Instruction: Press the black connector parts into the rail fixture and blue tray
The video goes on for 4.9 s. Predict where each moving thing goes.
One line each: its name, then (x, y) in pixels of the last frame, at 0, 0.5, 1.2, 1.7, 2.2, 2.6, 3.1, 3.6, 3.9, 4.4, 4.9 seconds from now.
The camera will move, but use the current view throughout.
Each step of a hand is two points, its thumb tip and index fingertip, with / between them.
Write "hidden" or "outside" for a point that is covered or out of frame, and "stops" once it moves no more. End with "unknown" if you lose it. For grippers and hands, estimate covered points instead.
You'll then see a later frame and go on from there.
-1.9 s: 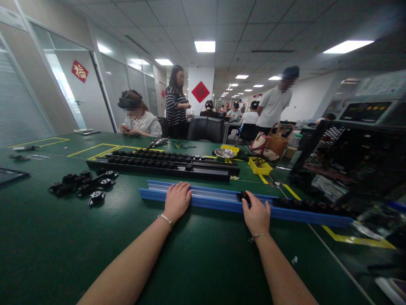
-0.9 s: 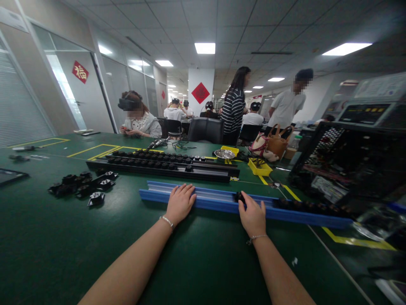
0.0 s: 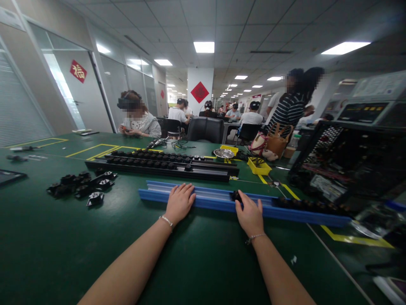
black connector part: (235, 197) (232, 196) (232, 196) (231, 195) (228, 195) (225, 195) (224, 195) (223, 195) stops
right hand: (238, 200)/(238, 192) (234, 202)/(235, 191) (234, 202)/(234, 192) (234, 201)/(236, 195) (232, 202)/(232, 195) (230, 203)/(229, 197) stops

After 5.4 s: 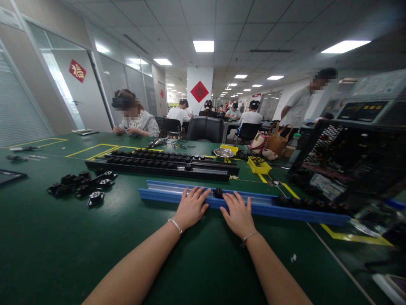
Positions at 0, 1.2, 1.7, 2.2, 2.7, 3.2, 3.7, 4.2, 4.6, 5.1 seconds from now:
black connector part: (218, 193) (214, 193) (213, 192) (212, 192) (211, 192) (207, 191) (205, 192) (203, 191) (203, 191) (197, 190)
left hand: (208, 205)/(211, 191) (218, 213)/(222, 192) (215, 210)/(219, 194) (216, 211)/(219, 193) (223, 206)/(218, 193) (219, 204)/(214, 192) (217, 204)/(213, 192) (215, 203)/(211, 190) (215, 202)/(210, 190) (208, 197)/(205, 190)
right hand: (223, 206)/(222, 195) (221, 209)/(219, 196) (229, 205)/(230, 199) stops

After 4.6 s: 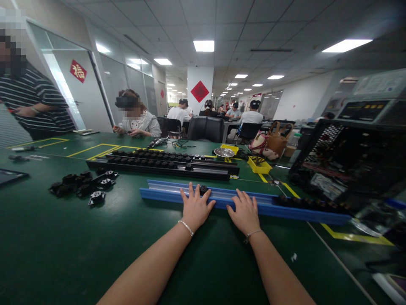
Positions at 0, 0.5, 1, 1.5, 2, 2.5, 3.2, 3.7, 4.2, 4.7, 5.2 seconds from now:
black connector part: (203, 191) (198, 190) (194, 189) (194, 189) (191, 189) (189, 188) (185, 187) (184, 187) (181, 187) (179, 187) (178, 186)
left hand: (215, 202)/(210, 190) (208, 197)/(205, 189) (203, 195)/(201, 189) (205, 197)/(201, 187) (202, 196)/(198, 187) (201, 195)/(197, 186) (199, 194)/(190, 185) (198, 194)/(189, 185) (195, 192)/(187, 184) (193, 191)/(185, 184) unknown

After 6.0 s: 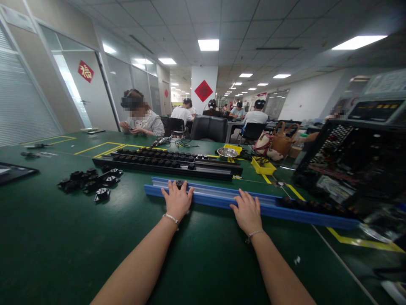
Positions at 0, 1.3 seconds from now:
left hand: (192, 189)/(185, 182) (182, 185)/(177, 180)

